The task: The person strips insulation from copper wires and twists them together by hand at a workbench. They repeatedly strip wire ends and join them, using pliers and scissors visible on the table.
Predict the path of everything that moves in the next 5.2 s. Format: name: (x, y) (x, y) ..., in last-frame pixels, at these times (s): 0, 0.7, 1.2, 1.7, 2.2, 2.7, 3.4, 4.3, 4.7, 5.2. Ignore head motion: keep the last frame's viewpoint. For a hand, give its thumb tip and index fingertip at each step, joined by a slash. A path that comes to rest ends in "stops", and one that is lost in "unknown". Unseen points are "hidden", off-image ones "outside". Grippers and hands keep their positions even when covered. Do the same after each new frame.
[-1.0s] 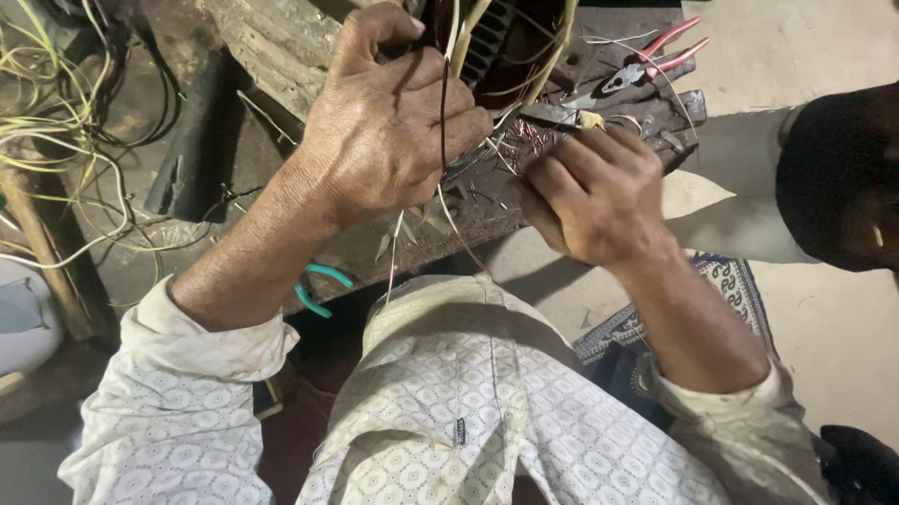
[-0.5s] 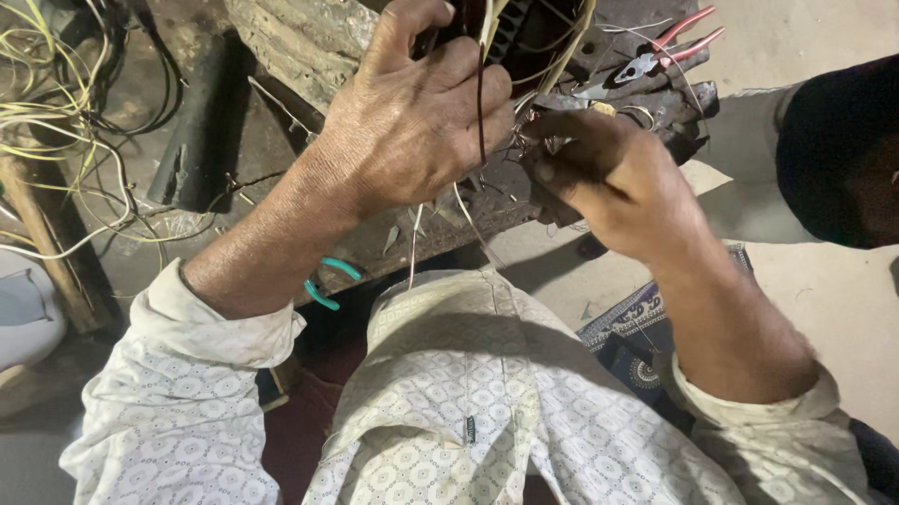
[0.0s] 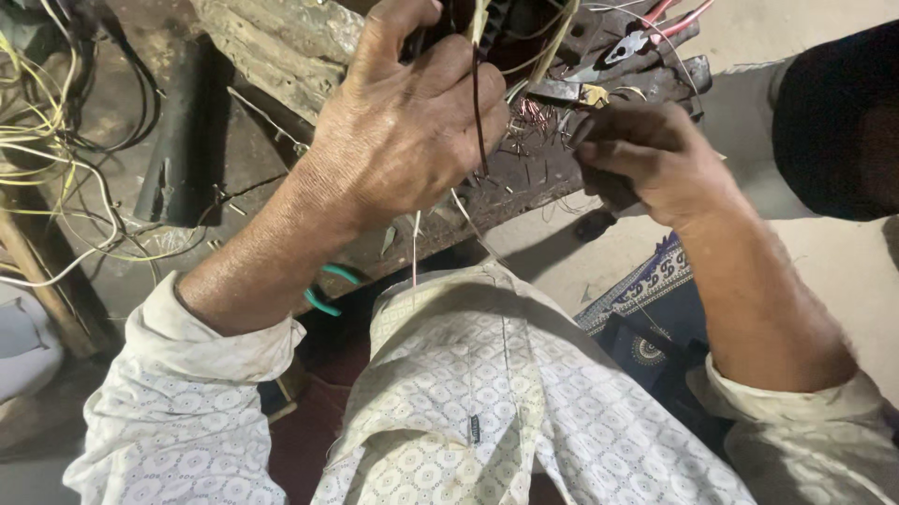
dark piece of sandpaper: (607, 185) (535, 172) (540, 167) (573, 198) (581, 193) (578, 212) (545, 159) (525, 133) hidden hidden
copper motor lead wire: hidden hidden hidden (515, 125) (516, 125) (515, 161) (491, 127) (516, 141) (523, 134) (521, 156)
left hand: (469, 110)/(474, 106) (463, 109)/(462, 102) (463, 108)/(460, 103) (462, 104)/(467, 105) (444, 119)/(466, 118) (446, 128)/(471, 124) (433, 108)/(458, 115) (443, 110)/(459, 100) (464, 109)/(476, 101) (425, 123)/(467, 112)
right hand: (562, 155)/(553, 149) (532, 142)/(524, 116) (537, 143)/(542, 114) (555, 157)/(542, 125) (538, 167)/(521, 159) (541, 186)/(523, 174) (531, 167)/(512, 120) (524, 124)/(512, 103) (506, 107)/(499, 99) (492, 134)/(506, 152)

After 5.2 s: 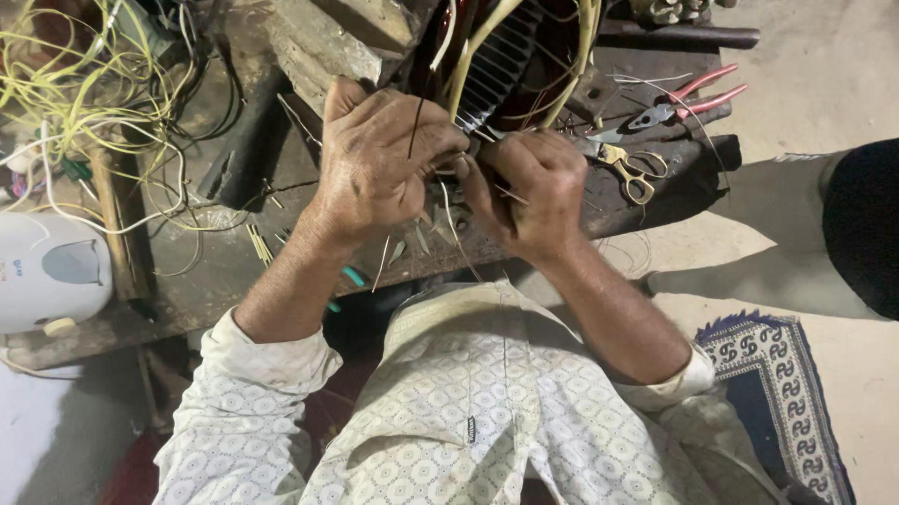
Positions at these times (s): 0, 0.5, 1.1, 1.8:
dark piece of sandpaper: hidden hidden (507, 237) (571, 228)
left hand: (421, 148)/(454, 143) (442, 149)/(459, 141) stops
right hand: (479, 167)/(496, 187) (480, 172)/(487, 184) (525, 188)/(522, 212) (522, 230)/(535, 235)

